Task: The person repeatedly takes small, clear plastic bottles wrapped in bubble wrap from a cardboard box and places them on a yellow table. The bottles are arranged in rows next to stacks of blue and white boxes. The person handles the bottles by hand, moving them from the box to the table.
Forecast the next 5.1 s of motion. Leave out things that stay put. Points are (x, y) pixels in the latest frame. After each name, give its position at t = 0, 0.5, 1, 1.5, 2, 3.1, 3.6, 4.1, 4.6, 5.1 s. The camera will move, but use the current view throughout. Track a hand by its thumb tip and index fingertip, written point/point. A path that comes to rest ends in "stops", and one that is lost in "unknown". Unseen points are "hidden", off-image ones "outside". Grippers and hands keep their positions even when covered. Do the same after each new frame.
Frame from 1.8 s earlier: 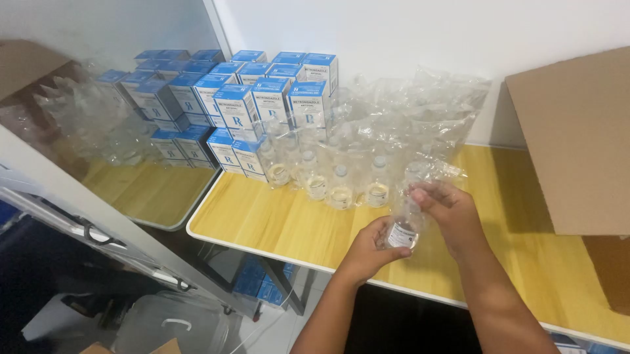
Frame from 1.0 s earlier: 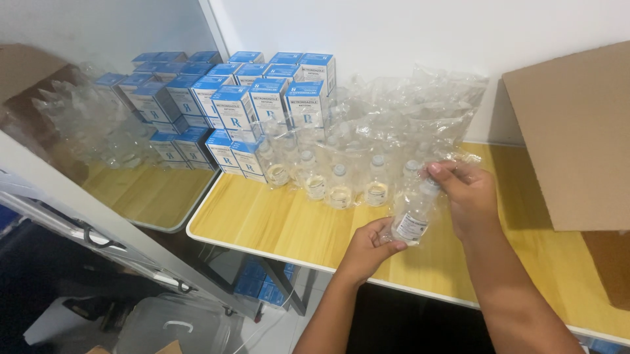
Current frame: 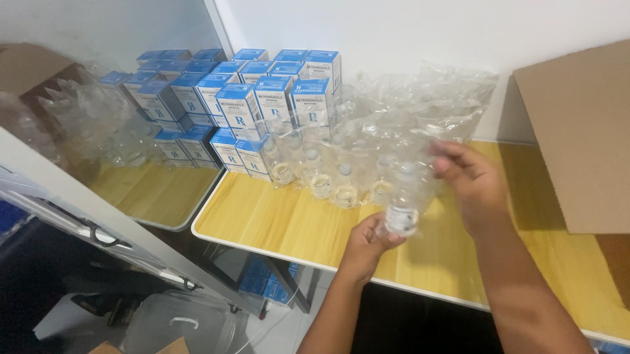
small clear bottle in plastic wrap: (405, 201) (375, 194) (365, 200) stops
left hand: (397, 236)/(396, 214) (370, 222)/(358, 202) (366, 221)/(355, 210) (369, 223)/(367, 211) (373, 224)/(371, 211) outside outside outside outside outside
right hand: (436, 162)/(434, 146) (384, 217)/(389, 199) (376, 217)/(385, 208) (375, 221)/(384, 205) (375, 228)/(374, 218) outside outside outside outside outside

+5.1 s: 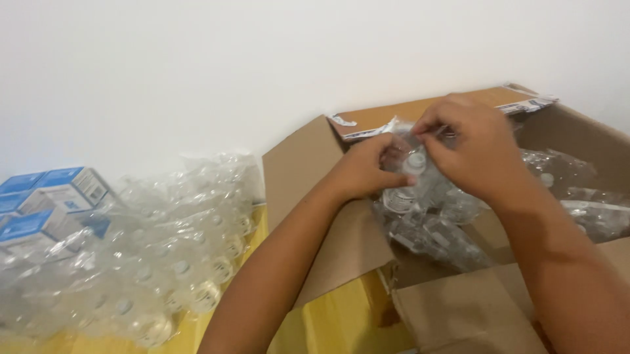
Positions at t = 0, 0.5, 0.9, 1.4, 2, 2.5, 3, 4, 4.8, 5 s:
small clear bottle in plastic wrap: (406, 184) (347, 261) (217, 336) (226, 345) (229, 335) (233, 333) (230, 330) (237, 328) stops
left hand: (411, 183)/(406, 151) (354, 294)/(354, 204) outside/(243, 305) outside/(237, 330) outside/(233, 334) outside/(233, 335) outside/(230, 329) (224, 337)/(239, 327) outside/(237, 326) outside/(235, 324)
right hand: (424, 135)/(421, 129) (326, 214)/(317, 200) (205, 346)/(193, 276) (227, 319)/(245, 263) (235, 297)/(236, 294) (248, 290)/(247, 289) (240, 298)/(237, 291) (235, 306)/(237, 296) (239, 302)/(242, 294) (246, 297)/(238, 293)

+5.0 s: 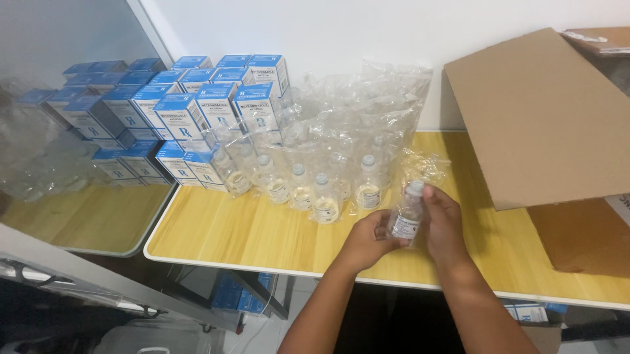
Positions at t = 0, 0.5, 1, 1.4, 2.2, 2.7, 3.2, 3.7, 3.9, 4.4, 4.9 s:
small clear bottle in plastic wrap: (408, 213) (411, 213) (413, 215) (412, 217) (387, 196) (372, 198) (363, 200) (358, 202) (353, 199) (345, 201) (345, 201)
left hand: (405, 243)/(400, 216) (408, 244)/(398, 217) (408, 248)/(394, 217) (409, 248)/(396, 217) (396, 226)/(377, 198) (376, 221)/(350, 193) (365, 217)/(347, 206) (364, 218)/(358, 221) (362, 217)/(357, 218) (352, 219)/(351, 213) (389, 210)/(387, 208)
right hand: (429, 191)/(414, 188) (435, 187)/(422, 183) (451, 181)/(440, 176) (458, 171)/(449, 165) (395, 206)/(399, 185) (379, 218)/(382, 203) (368, 219)/(374, 203) (368, 218)/(373, 212) (365, 219)/(368, 209) (382, 235)/(377, 217) outside

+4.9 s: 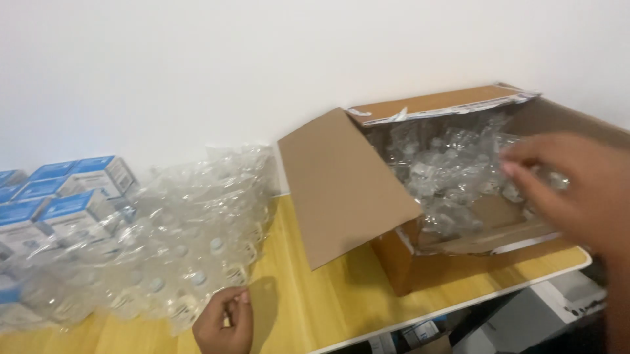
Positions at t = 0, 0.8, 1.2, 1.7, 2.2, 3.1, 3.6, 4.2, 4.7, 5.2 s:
small clear bottle in plastic wrap: hidden (506, 162) (500, 164) (522, 177) (515, 174) (282, 284) (278, 286) (277, 278) (278, 276) (288, 263)
left hand: (243, 293)/(242, 291) (495, 147)/(516, 138) (485, 152)/(484, 150) (562, 115)/(551, 106) (537, 91)/(522, 68) (276, 260)/(286, 244) (267, 258)/(277, 248) (270, 260)/(277, 247) (266, 254)/(277, 243) (295, 283)/(289, 256)
right hand: (500, 169)/(505, 154) (534, 234)/(506, 215) (537, 236)/(505, 218) (515, 207)/(549, 163) (501, 208)/(500, 177) (279, 325)/(287, 288) (286, 302)/(286, 287) (287, 261)/(289, 261) (284, 265)/(283, 259) (296, 253)/(296, 245)

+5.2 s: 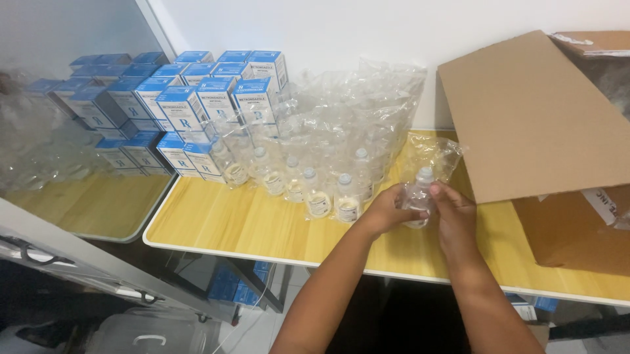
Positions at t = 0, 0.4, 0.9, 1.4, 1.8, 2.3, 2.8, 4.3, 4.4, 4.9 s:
right hand: (434, 189)/(432, 182) (436, 191)/(431, 187) (425, 190)/(427, 176) (426, 177)/(421, 167) (436, 170)/(423, 165) (433, 159)/(422, 153) (454, 130)/(437, 124) (430, 141)/(432, 137) (434, 139)/(435, 135) (432, 144)/(442, 124)

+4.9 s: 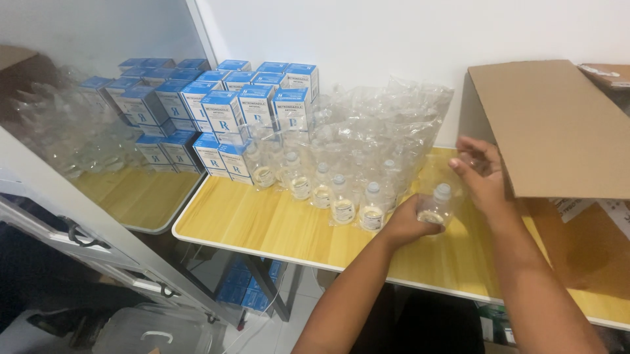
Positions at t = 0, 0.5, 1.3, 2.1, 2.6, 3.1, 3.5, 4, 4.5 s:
small clear bottle in plastic wrap: (435, 208) (424, 193) (426, 201) (422, 188) (422, 180) stops
left hand: (442, 229)/(433, 202) (437, 208)/(419, 182) (434, 213)/(419, 183) (439, 224)/(440, 198) (430, 217)/(423, 187) (431, 218)/(423, 189) (434, 220)/(425, 191) (438, 218)/(433, 192) outside
right hand: (453, 163)/(463, 145) (434, 207)/(434, 188) (423, 219)/(426, 204) (432, 209)/(430, 197) (422, 205)/(433, 190) (424, 201)/(441, 183) (427, 200)/(442, 186) (428, 228)/(444, 208) outside

